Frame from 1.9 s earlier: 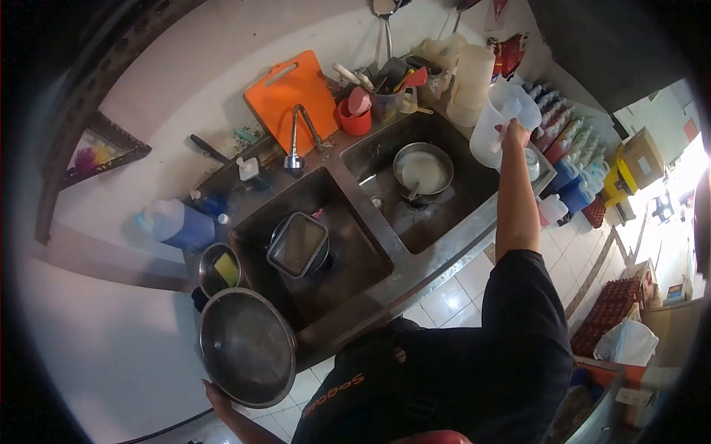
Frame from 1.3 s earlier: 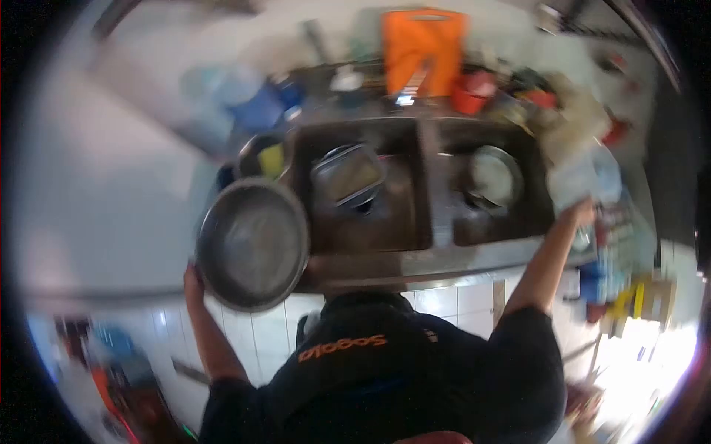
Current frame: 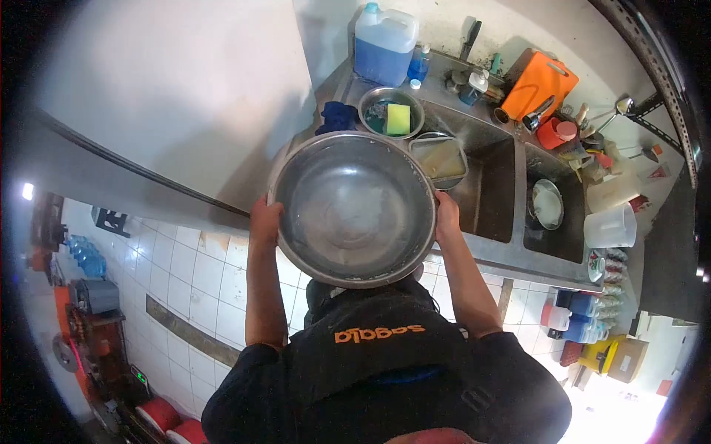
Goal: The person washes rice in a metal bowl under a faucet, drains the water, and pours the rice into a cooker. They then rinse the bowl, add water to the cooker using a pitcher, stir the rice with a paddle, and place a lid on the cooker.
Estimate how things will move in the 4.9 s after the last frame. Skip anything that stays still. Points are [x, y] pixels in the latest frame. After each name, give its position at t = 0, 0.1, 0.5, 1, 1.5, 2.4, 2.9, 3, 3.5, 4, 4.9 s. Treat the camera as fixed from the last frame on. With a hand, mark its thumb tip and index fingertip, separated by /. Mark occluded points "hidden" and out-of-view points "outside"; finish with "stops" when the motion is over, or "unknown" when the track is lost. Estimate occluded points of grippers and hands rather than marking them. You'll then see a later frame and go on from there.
large steel bowl: [353, 209] [352, 210] [353, 217] [356, 217] [365, 206] [373, 203] [337, 286] [325, 316] [247, 409] [184, 441] [141, 443]
left hand: [281, 208]/[281, 196] [278, 210]/[279, 198] [279, 215]/[277, 201] [283, 213]/[281, 200] [289, 208]/[291, 193] [290, 224]/[287, 207] [273, 334]/[264, 321] [272, 363]/[262, 350] [243, 439]/[235, 433] outside outside
right hand: [438, 191]/[428, 191] [438, 192]/[427, 192] [441, 199]/[429, 200] [445, 204]/[434, 206] [459, 196]/[449, 196] [478, 177]/[469, 177] [429, 198]/[413, 197] [403, 223]/[387, 224] [240, 347]/[241, 355] [152, 400]/[155, 403] [115, 419]/[118, 421]

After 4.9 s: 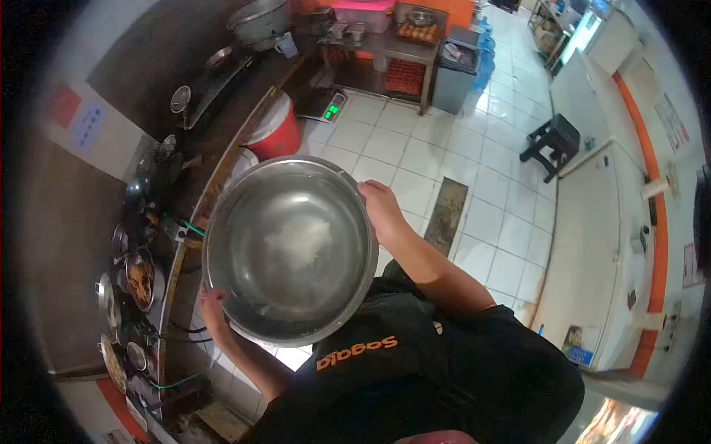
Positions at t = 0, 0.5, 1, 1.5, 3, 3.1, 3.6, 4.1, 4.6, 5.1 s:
large steel bowl: [290, 251] [269, 96] [261, 36] [248, 15] [245, 3] [246, 0] outside outside outside [230, 21]
left hand: [216, 290]/[215, 283] [216, 143]/[214, 142] [224, 64]/[223, 64] [218, 38]/[216, 40] outside outside outside outside outside [221, 32]/[219, 35]
right hand: [360, 183]/[351, 191] [306, 51]/[302, 56] [288, 10]/[286, 13] outside [261, 15]/[260, 16] [256, 17]/[255, 18] [271, 4]/[269, 6] [265, 0]/outside [260, 7]/[261, 2] [287, 21]/[287, 23]

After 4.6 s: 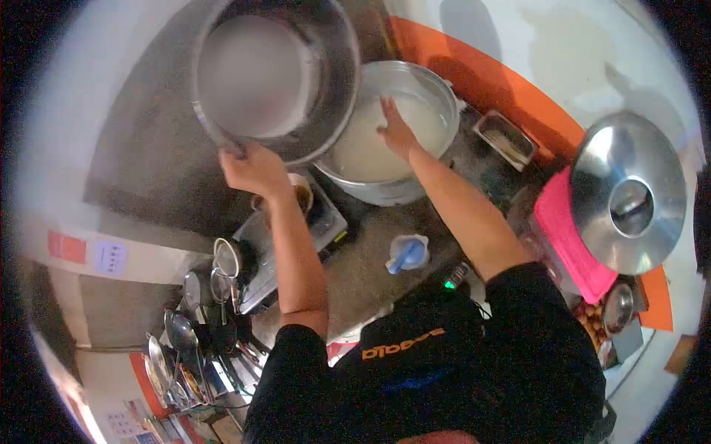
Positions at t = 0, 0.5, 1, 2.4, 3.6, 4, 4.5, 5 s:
large steel bowl: [276, 75] [296, 164] [433, 309] [486, 292] [496, 286] hidden hidden hidden
small measuring jug with blue spoon: [409, 252] [409, 252] [409, 252] [409, 252] [409, 252] [409, 252] [414, 247] [456, 203]
left hand: [243, 146]/[238, 143] [266, 224]/[265, 221] [364, 348]/[351, 327] [467, 301]/[465, 300] [381, 352]/[382, 348] [391, 274]/[382, 261] [395, 269]/[399, 265] [448, 222]/[447, 222]
right hand: [379, 130]/[386, 105] [419, 275]/[419, 265] [486, 365]/[479, 358] [532, 275]/[535, 272] [501, 305]/[507, 301] [493, 384]/[495, 382] [485, 405]/[485, 404] [523, 295]/[521, 289]

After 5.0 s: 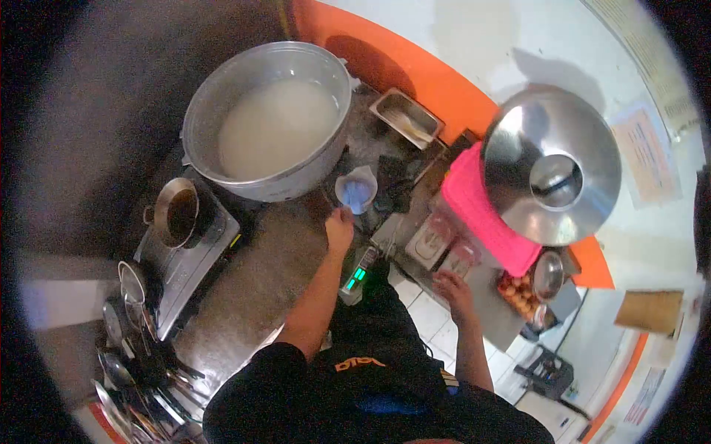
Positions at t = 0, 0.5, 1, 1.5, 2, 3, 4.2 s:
small measuring jug with blue spoon: [355, 191] [353, 178] stops
white slotted rice paddle: [409, 125] [409, 125] [409, 125] [409, 125] [412, 118] [268, 117] [318, 93]
left hand: [348, 212]/[347, 212] [347, 200]/[341, 197] [317, 259]/[307, 248] [279, 343]/[276, 340] [310, 378]/[312, 375] [309, 397]/[311, 395] [305, 387]/[306, 384]
right hand: [444, 281]/[440, 274] [502, 205]/[502, 202] [558, 176]/[566, 182] [411, 126]/[411, 124] [419, 125]/[418, 133] [284, 120]/[286, 120] [336, 88]/[338, 86]

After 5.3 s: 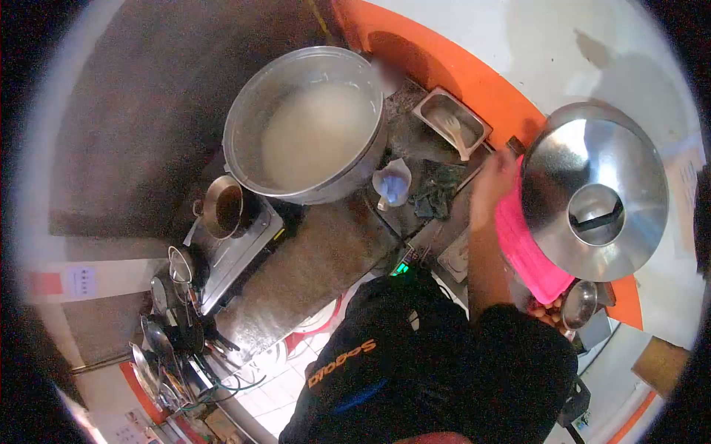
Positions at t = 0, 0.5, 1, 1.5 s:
large steel cooker lid: [594, 202] [594, 194] [581, 195] [580, 188]
left hand: [317, 362]/[320, 361] [412, 215]/[413, 208] [437, 155]/[429, 152] [411, 153]/[404, 150]
right hand: [494, 158]/[505, 150] [599, 209]/[609, 211] stops

